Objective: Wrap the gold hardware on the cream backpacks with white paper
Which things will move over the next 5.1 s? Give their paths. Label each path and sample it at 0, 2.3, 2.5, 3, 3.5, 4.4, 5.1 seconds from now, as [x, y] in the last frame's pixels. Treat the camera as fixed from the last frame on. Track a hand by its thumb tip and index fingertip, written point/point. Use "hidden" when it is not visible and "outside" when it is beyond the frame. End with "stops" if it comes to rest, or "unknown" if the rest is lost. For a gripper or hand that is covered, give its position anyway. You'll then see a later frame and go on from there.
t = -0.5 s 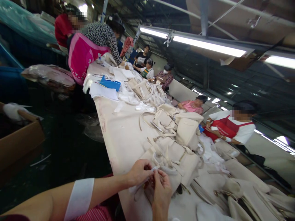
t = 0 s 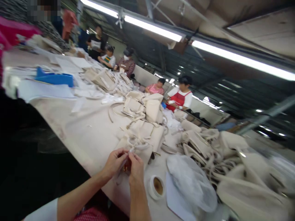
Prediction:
long white paper strip: [128, 153] [128, 159] [126, 163] [125, 164] [124, 165] [118, 171] [118, 170]
left hand: [131, 155]/[130, 155] [126, 162]/[128, 162] [126, 160]/[129, 160] [125, 164]/[134, 153] [126, 159]/[127, 161] [129, 157]/[122, 159] [126, 159]/[121, 158]
right hand: [130, 152]/[127, 154] [129, 156]/[132, 164] [127, 159]/[130, 166] [127, 158]/[131, 166] [126, 159]/[127, 165] [127, 159]/[127, 154] [127, 156]/[126, 153]

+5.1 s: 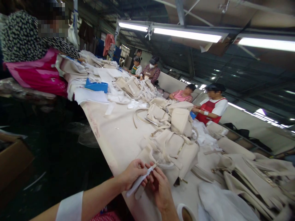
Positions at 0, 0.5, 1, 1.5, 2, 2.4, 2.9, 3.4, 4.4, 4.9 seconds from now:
cream backpack with gold clasp: [158, 168] [158, 168] [158, 168] [158, 168] [155, 170] [161, 154] [168, 139] [167, 159] [163, 157] [163, 157]
long white paper strip: [141, 180] [139, 182] [138, 183] [140, 184] [138, 177] [162, 126] [181, 115] [178, 123] [179, 130] [179, 130]
left hand: [150, 171]/[144, 167] [148, 173]/[145, 167] [149, 173]/[145, 168] [143, 186]/[145, 180] [129, 175]/[126, 177] [124, 170]/[123, 172] [139, 150]/[139, 147] [170, 144]/[167, 137] [165, 145]/[165, 143] [169, 149]/[167, 146]
right hand: [152, 167]/[149, 163] [148, 171]/[148, 162] [150, 167]/[147, 163] [166, 177]/[164, 173] [159, 164]/[157, 163] [170, 127]/[173, 131] [199, 112]/[196, 110] [203, 136]/[198, 130] [203, 186]/[192, 181] outside

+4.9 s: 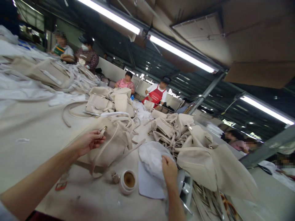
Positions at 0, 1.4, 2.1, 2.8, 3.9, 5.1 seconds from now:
small white paper piece: hidden hidden [138, 156] [94, 140] [92, 140] [91, 143]
left hand: [104, 137]/[101, 135] [99, 138]/[94, 139] [98, 141]/[95, 141] [94, 144]/[89, 139] [95, 144]/[89, 144] [92, 139]/[89, 147]
right hand: [164, 158]/[161, 158] [160, 153]/[159, 155] [138, 154]/[139, 153] [93, 140]/[96, 141] [94, 139]/[100, 138] [93, 137]/[100, 136]

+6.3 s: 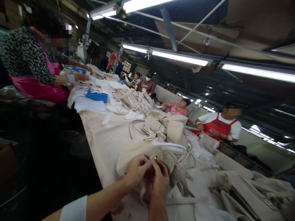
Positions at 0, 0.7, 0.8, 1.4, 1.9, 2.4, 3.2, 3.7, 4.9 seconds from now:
left hand: [155, 164]/[149, 167] [151, 164]/[154, 169] [150, 164]/[154, 169] [150, 161]/[154, 165] [151, 161]/[154, 164] [152, 166]/[152, 169] [160, 163]/[156, 166] [160, 163]/[155, 166] [159, 163]/[155, 162]
right hand: [155, 161]/[158, 162] [155, 162]/[158, 163] [155, 162]/[158, 164] [156, 157]/[159, 160] [159, 157]/[159, 160] [158, 155]/[161, 160] [161, 156]/[161, 160] [160, 158]/[160, 157] outside

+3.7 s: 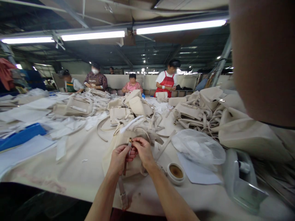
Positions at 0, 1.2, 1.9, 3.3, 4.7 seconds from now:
piece of clear tape: hidden hidden [253, 186] [131, 147] hidden
left hand: [133, 145]/[133, 150] [133, 146]/[132, 147] [132, 144]/[131, 145] [131, 148]/[131, 144] [130, 150]/[125, 143]
right hand: [131, 141]/[132, 141] [257, 171]/[252, 180] [260, 196]/[260, 206] [132, 148]/[133, 151] [125, 146]/[130, 145]

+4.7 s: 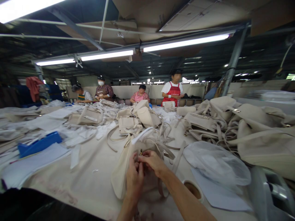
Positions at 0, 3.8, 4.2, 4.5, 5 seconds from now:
cream backpack with gold clasp: [136, 165] [147, 157] [128, 153] [122, 158] [121, 161]
left hand: [142, 161]/[137, 154] [105, 169]/[116, 167] [123, 178]/[119, 174] [111, 177]/[111, 180] [117, 183]/[113, 183]
right hand: [137, 157]/[141, 157] [152, 136]/[150, 139] [121, 157]/[119, 157] [117, 204]/[117, 208] [133, 157]/[127, 160]

